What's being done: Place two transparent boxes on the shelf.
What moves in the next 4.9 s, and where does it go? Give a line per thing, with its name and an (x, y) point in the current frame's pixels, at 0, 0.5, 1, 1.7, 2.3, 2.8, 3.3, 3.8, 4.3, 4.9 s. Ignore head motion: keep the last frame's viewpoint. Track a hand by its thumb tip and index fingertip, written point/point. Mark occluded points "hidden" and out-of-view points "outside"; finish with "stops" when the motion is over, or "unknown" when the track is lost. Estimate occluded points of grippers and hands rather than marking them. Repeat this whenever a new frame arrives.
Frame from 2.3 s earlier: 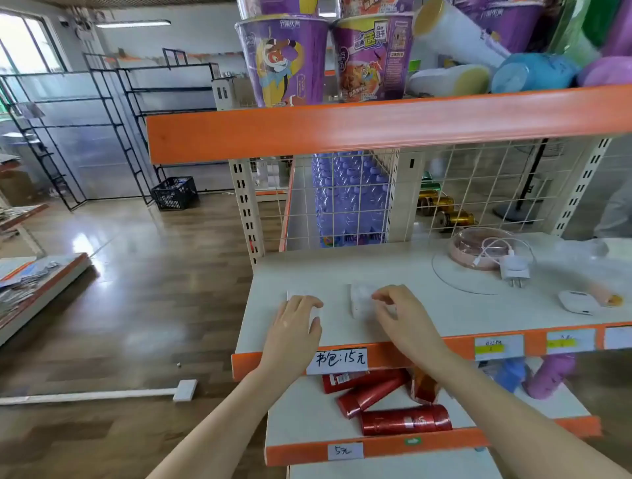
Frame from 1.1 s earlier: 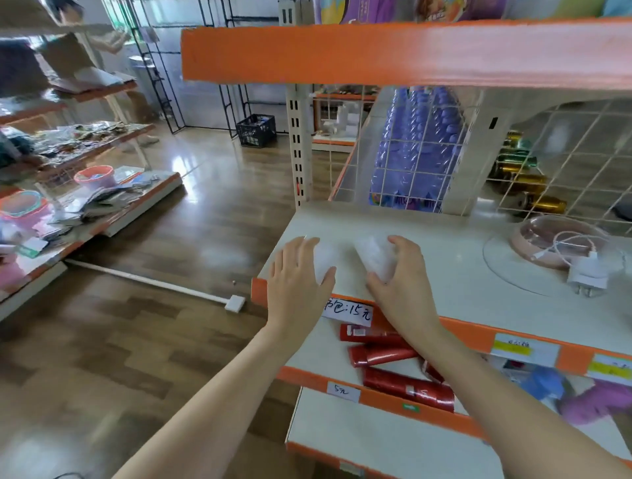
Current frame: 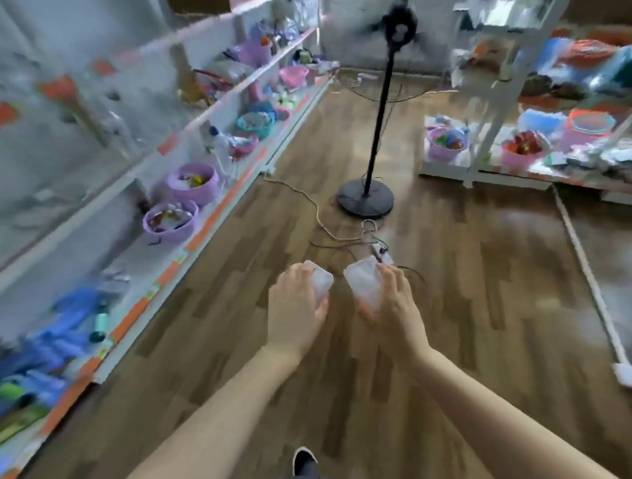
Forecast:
small transparent plastic box: (315, 279) (140, 247) (102, 172) (92, 104) (103, 52) (135, 30) (140, 13) (145, 13) (162, 14) (168, 20)
small transparent plastic box: (363, 279) (183, 233) (133, 153) (114, 91) (121, 44) (151, 24) (156, 11) (158, 9) (173, 10) (180, 15)
left hand: (324, 297)/(314, 270) (153, 250)/(130, 233) (118, 182)/(95, 169) (101, 110)/(80, 94) (112, 58)/(92, 43) (144, 33)/(129, 22) (144, 7)/(133, 6) (147, 9)/(141, 9) (165, 11)/(161, 16) (158, 13)/(162, 17)
right hand: (355, 299)/(378, 265) (182, 247)/(189, 213) (134, 162)/(135, 137) (115, 100)/(115, 79) (118, 49)/(123, 33) (154, 33)/(154, 18) (157, 16)/(157, 3) (158, 12)/(159, 1) (175, 12)/(172, 6) (181, 4)/(182, 14)

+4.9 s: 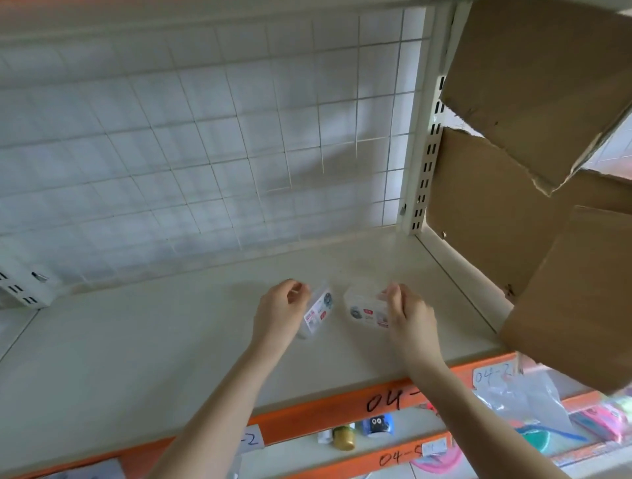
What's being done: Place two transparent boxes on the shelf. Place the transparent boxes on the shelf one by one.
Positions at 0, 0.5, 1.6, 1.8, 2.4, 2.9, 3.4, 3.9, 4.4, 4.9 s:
small transparent plastic box: (315, 311) (309, 307) (319, 310) (322, 313) (318, 292) (346, 257) (354, 238) stops
small transparent plastic box: (368, 307) (376, 303) (369, 297) (367, 298) (366, 293) (386, 252) (388, 237) stops
left hand: (306, 283)/(306, 298) (298, 283)/(295, 296) (301, 310)/(315, 305) (304, 315)/(329, 292) (320, 307)/(312, 279) (343, 266)/(339, 246) (339, 249)/(345, 239) (340, 246)/(348, 240) (322, 269)/(331, 257) (169, 335)/(181, 320)
right hand: (394, 284)/(382, 303) (388, 299)/(397, 280) (369, 317)/(366, 294) (351, 311)/(364, 293) (363, 307)/(364, 280) (392, 261)/(384, 242) (402, 247)/(390, 233) (397, 253)/(389, 233) (366, 250)/(367, 254) (238, 298)/(232, 299)

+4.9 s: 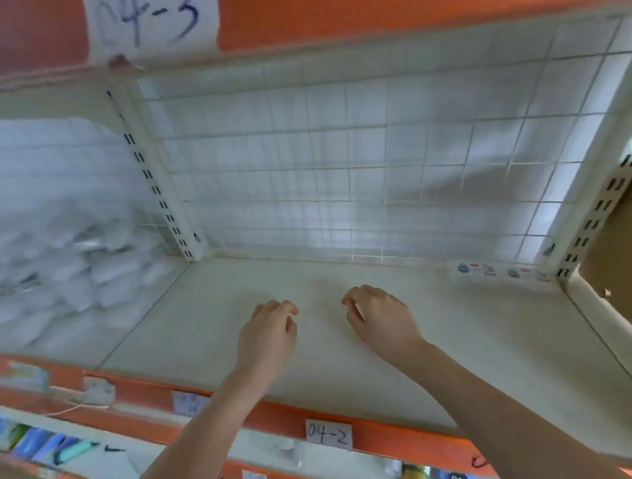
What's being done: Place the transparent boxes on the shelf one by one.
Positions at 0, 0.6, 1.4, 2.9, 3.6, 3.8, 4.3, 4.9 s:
small transparent plastic box: hidden hidden (107, 275) (279, 286) (423, 319) (432, 327) (437, 327) (459, 288)
small transparent plastic box: hidden hidden (116, 286) (308, 296) (480, 328) (490, 330) (491, 331) (496, 337)
left hand: (285, 313)/(295, 303) (114, 313)/(127, 302) (113, 278)/(108, 260) (273, 299)/(265, 264) (417, 340)/(408, 302) (427, 348)/(420, 311) (446, 342)/(426, 317) (438, 277)/(435, 275)
right hand: (351, 299)/(344, 298) (189, 293)/(189, 292) (96, 296)/(128, 273) (291, 302)/(322, 273) (462, 339)/(499, 308) (481, 346)/(514, 313) (477, 355)/(488, 322) (495, 286)/(495, 275)

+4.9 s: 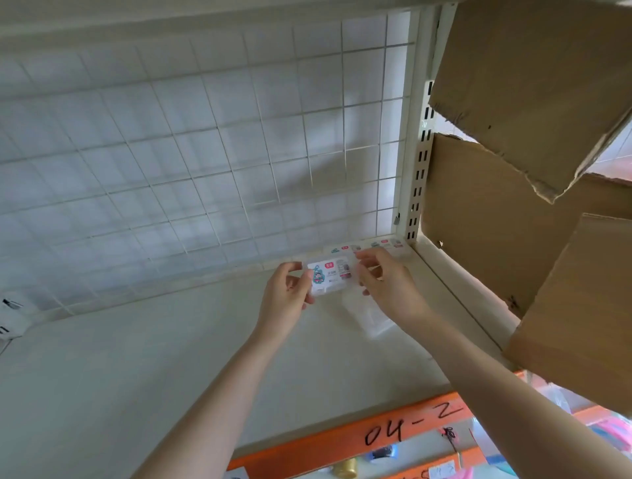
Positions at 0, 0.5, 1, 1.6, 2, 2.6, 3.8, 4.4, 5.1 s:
small transparent plastic box: (331, 275) (300, 277) (301, 262) stops
small transparent plastic box: (367, 312) (367, 312) (363, 301) (364, 296) (358, 262) (319, 283) (305, 305) (256, 272) (263, 271)
left hand: (308, 270)/(306, 269) (290, 278)/(282, 284) (295, 274)/(294, 258) (296, 273)/(301, 253) (317, 264)/(313, 252) (313, 306)/(301, 267) (298, 322)/(301, 286) (252, 284)/(257, 258) (258, 297)/(255, 282)
right hand: (356, 264)/(356, 254) (333, 290)/(337, 270) (346, 304)/(356, 278) (346, 298)/(353, 273) (343, 264)/(358, 231) (337, 289)/(338, 262) (299, 327)/(306, 281) (305, 285)/(301, 286) (303, 286)/(301, 290)

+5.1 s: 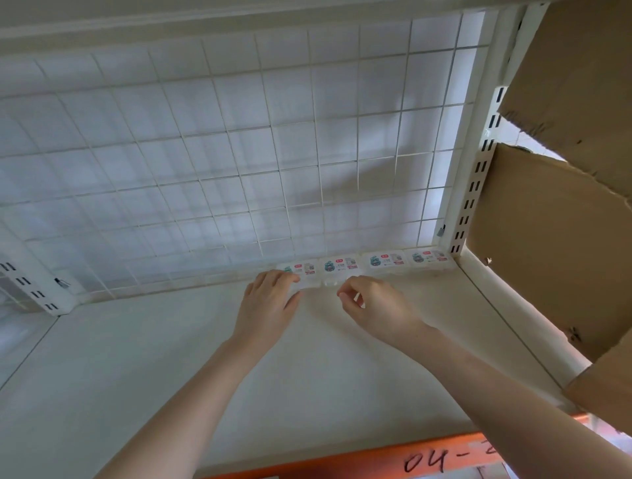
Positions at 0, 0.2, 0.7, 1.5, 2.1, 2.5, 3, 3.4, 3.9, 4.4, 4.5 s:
small transparent plastic box: hidden hidden hidden hidden outside outside (38, 363) (200, 338) (300, 332) (306, 337) (305, 338)
small transparent plastic box: hidden hidden hidden hidden outside outside (41, 368) (225, 339) (355, 334) (376, 347) (376, 347)
left hand: (294, 299)/(293, 283) (256, 331)/(260, 318) (55, 421)/(70, 412) outside outside outside (56, 371)/(51, 322) (206, 366)/(200, 314) (305, 344)/(301, 323) (291, 314)/(299, 321) (286, 316)/(299, 318)
right hand: (343, 293)/(340, 297) (310, 301)/(308, 306) (125, 372)/(125, 376) outside outside outside (73, 363)/(102, 320) (232, 342)/(250, 301) (349, 342)/(352, 300) (337, 337)/(335, 293) (320, 346)/(317, 292)

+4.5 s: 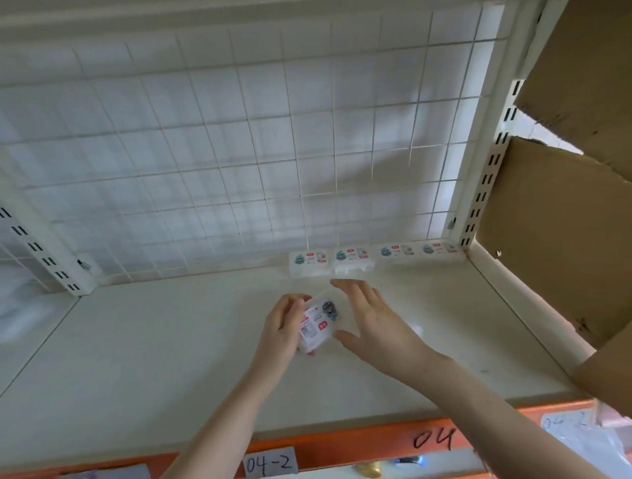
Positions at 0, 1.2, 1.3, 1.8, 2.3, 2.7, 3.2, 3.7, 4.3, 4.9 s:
small transparent plastic box: (319, 321) (310, 298) (309, 290) (313, 282) (307, 282) stops
small transparent plastic box: (405, 334) (405, 334) (405, 334) (377, 316) (342, 282) (316, 309) (306, 314) (306, 337) (312, 313) (312, 308)
left hand: (300, 299)/(313, 302) (302, 330)/(307, 308) (302, 320)/(305, 299) (306, 313)/(306, 290) (332, 312)/(328, 300) (312, 335)/(302, 303) (289, 321)/(283, 322) (289, 344)/(293, 307) (304, 324)/(296, 308) (307, 322)/(293, 279)
right hand: (333, 329)/(331, 277) (321, 306)/(324, 279) (333, 305)/(333, 283) (361, 314)/(371, 284) (340, 291)/(356, 249) (331, 321)/(337, 281) (332, 315)/(337, 288) (309, 327)/(296, 296) (330, 323)/(331, 300) (334, 317)/(331, 296)

